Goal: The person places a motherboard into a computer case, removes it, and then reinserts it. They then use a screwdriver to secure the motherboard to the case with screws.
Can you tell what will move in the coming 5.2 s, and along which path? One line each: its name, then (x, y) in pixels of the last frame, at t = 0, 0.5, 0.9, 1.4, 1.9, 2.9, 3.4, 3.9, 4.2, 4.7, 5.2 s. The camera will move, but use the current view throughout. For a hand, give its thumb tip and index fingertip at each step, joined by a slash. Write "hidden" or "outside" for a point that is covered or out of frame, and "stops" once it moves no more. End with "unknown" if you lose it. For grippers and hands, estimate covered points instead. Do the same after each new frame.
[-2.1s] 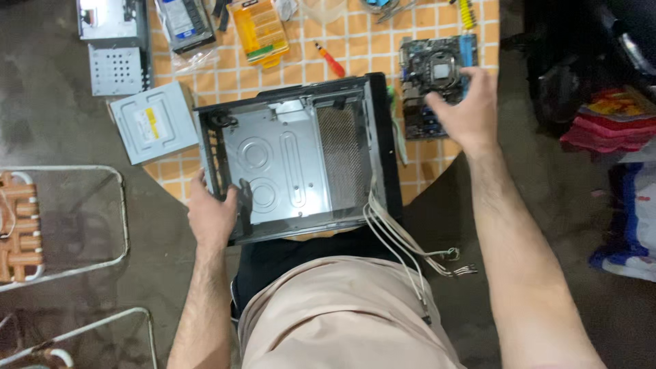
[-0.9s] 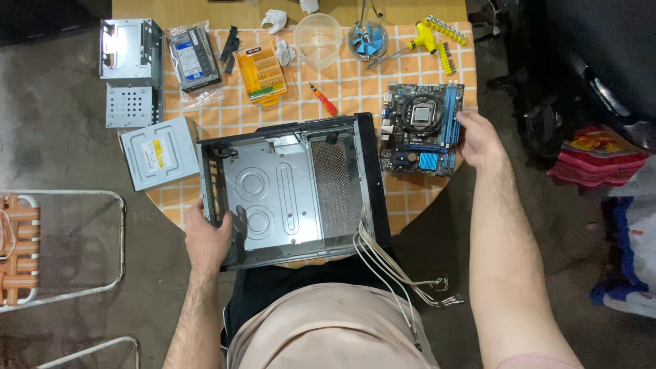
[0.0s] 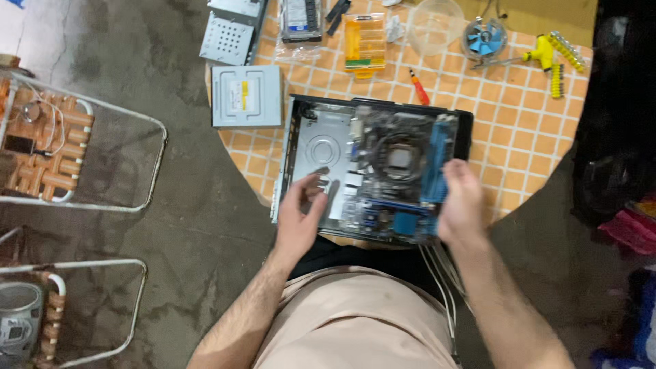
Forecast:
black and blue motherboard: (398, 176) (350, 172) (339, 170) (331, 169) (328, 170) (328, 171) (341, 173) (348, 174) stops
left hand: (319, 195)/(311, 178) (332, 178)/(308, 164) (325, 176)/(299, 165) (322, 178)/(291, 165) (311, 200)/(303, 180) (298, 178)/(287, 165) (288, 195)/(281, 173) (288, 191)/(285, 175) (288, 191)/(286, 174) (284, 192)/(286, 178) (288, 168)/(280, 137)
right hand: (454, 164)/(456, 165) (391, 160)/(389, 156) (370, 164)/(376, 158) (361, 162)/(362, 156) (359, 161)/(359, 155) (362, 164)/(361, 157) (377, 166)/(377, 157) (373, 167)/(382, 163) (378, 170)/(387, 163) (285, 157)/(289, 145) (287, 158)/(294, 143)

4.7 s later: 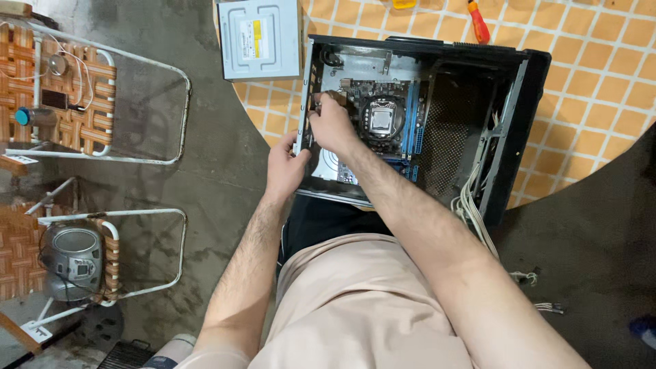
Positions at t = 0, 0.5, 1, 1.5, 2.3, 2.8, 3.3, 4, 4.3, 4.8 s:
silver I/O shield plate: (314, 107) (314, 104) (322, 106) (372, 151) (367, 141) (345, 132) (333, 132) (309, 105) (309, 105) hidden
left hand: (307, 154)/(309, 138) (310, 128)/(300, 90) (316, 88)/(313, 66) (348, 169)/(342, 133) (351, 190)/(344, 185) (340, 176)/(343, 167) (330, 175)/(332, 168) (303, 138)/(299, 120) (303, 135)/(296, 125) (303, 135)/(295, 123)
right hand: (308, 113)/(312, 99) (310, 114)/(317, 96) (318, 121)/(327, 105) (377, 137)/(364, 130) (375, 110)/(380, 89) (349, 102)/(365, 84) (334, 115)/(345, 83) (309, 90)/(314, 74) (310, 98)/(313, 81) (307, 100)/(311, 84)

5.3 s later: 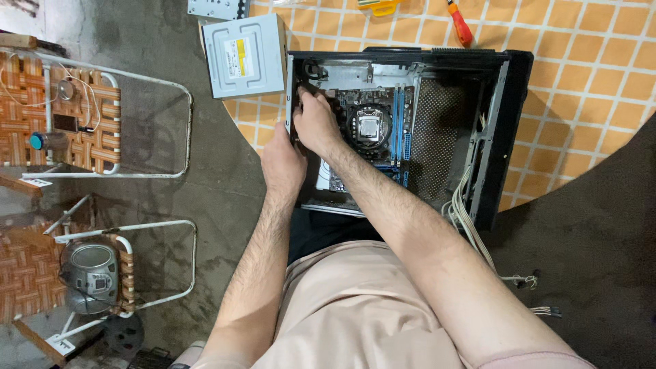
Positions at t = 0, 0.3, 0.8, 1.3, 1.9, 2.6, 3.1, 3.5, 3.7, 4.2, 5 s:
left hand: (295, 144)/(290, 130) (295, 143)/(290, 131) (294, 143)/(287, 131) (294, 143)/(288, 128) (296, 155)/(289, 152) (292, 150)/(290, 147) (296, 153)/(290, 145) (296, 150)/(291, 142) (301, 151)/(290, 143) (300, 149)/(292, 134) (292, 129)/(290, 99)
right hand: (296, 108)/(300, 88) (296, 107)/(298, 90) (299, 107)/(298, 86) (301, 111)/(295, 87) (298, 110)/(297, 83) (295, 152)/(288, 145) (296, 151)/(292, 133) (291, 145)/(292, 126) (295, 142)/(294, 123) (295, 133)/(292, 111) (300, 139)/(294, 113)

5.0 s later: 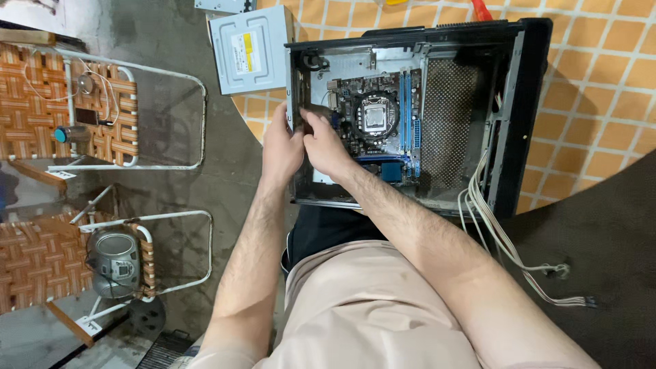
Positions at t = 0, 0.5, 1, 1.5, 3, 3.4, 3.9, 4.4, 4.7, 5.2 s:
black and blue motherboard: (375, 130) (375, 130) (375, 130) (375, 130) (375, 130) (375, 130) (375, 130) (375, 130) (388, 141) (397, 139)
open black computer case: (414, 123) (407, 118) (406, 121) (408, 120) (489, 128) (497, 128) (457, 132) (453, 130) stops
silver I/O shield plate: (302, 109) hidden hidden hidden (351, 134) stops
left hand: (299, 127)/(297, 96) (297, 128)/(297, 108) (301, 126)/(303, 106) (303, 128)/(308, 111) (355, 142)/(354, 129) (355, 144)/(357, 123) (333, 137)/(334, 117) stops
right hand: (308, 137)/(302, 110) (479, 56)/(494, 32) (511, 118)/(528, 114) (555, 92)/(554, 89) (654, 213)/outside outside (579, 144)/(588, 107) (429, 139)/(450, 102) (378, 149)/(368, 110) (397, 148)/(388, 106)

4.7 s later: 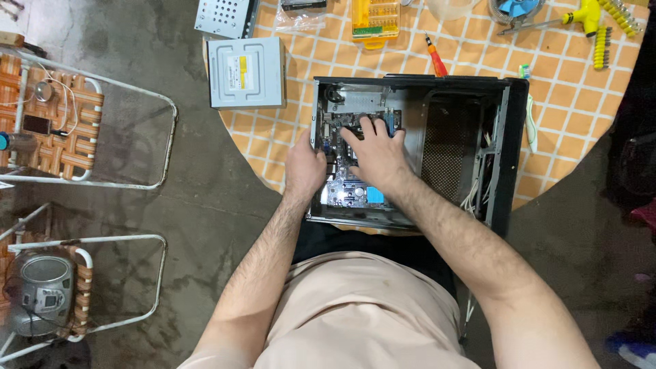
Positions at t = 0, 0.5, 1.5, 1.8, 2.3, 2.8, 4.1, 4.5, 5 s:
black and blue motherboard: (363, 160) (370, 159) outside (632, 137) (595, 126) (573, 134) stops
open black computer case: (416, 156) (415, 155) (400, 157) (398, 157) (394, 156) (413, 154) (451, 169) (444, 168) (427, 168)
left hand: (319, 153)/(318, 131) (317, 154)/(316, 134) (313, 158)/(316, 144) (313, 159)/(312, 146) (311, 158)/(311, 145) (311, 155)/(311, 143) (338, 164)/(317, 124) (338, 162)/(320, 123) (339, 165)/(336, 135)
right hand: (354, 168)/(346, 132) (370, 167)/(364, 131) (640, 120)/outside (584, 152)/(598, 94) (561, 142)/(560, 91) (503, 152)/(518, 150) (466, 270)/(448, 203) (416, 225)/(389, 210) (420, 204)/(402, 212)

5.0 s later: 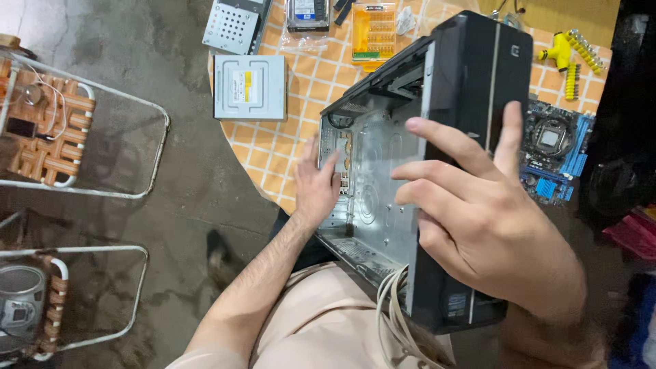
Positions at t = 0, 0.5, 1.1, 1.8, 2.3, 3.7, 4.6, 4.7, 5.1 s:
left hand: (337, 174)/(335, 146) (342, 178)/(348, 155) (347, 198)/(346, 167) (338, 189)/(338, 193) (345, 180)/(343, 182) (351, 178)/(352, 144) (343, 181)/(323, 141) (344, 180)/(315, 151) (345, 182)/(314, 153)
right hand: (429, 201)/(411, 209) (418, 198)/(402, 195) (423, 198)/(406, 200) (424, 197)/(408, 199) (420, 197)/(403, 198) (408, 199)/(396, 203) stops

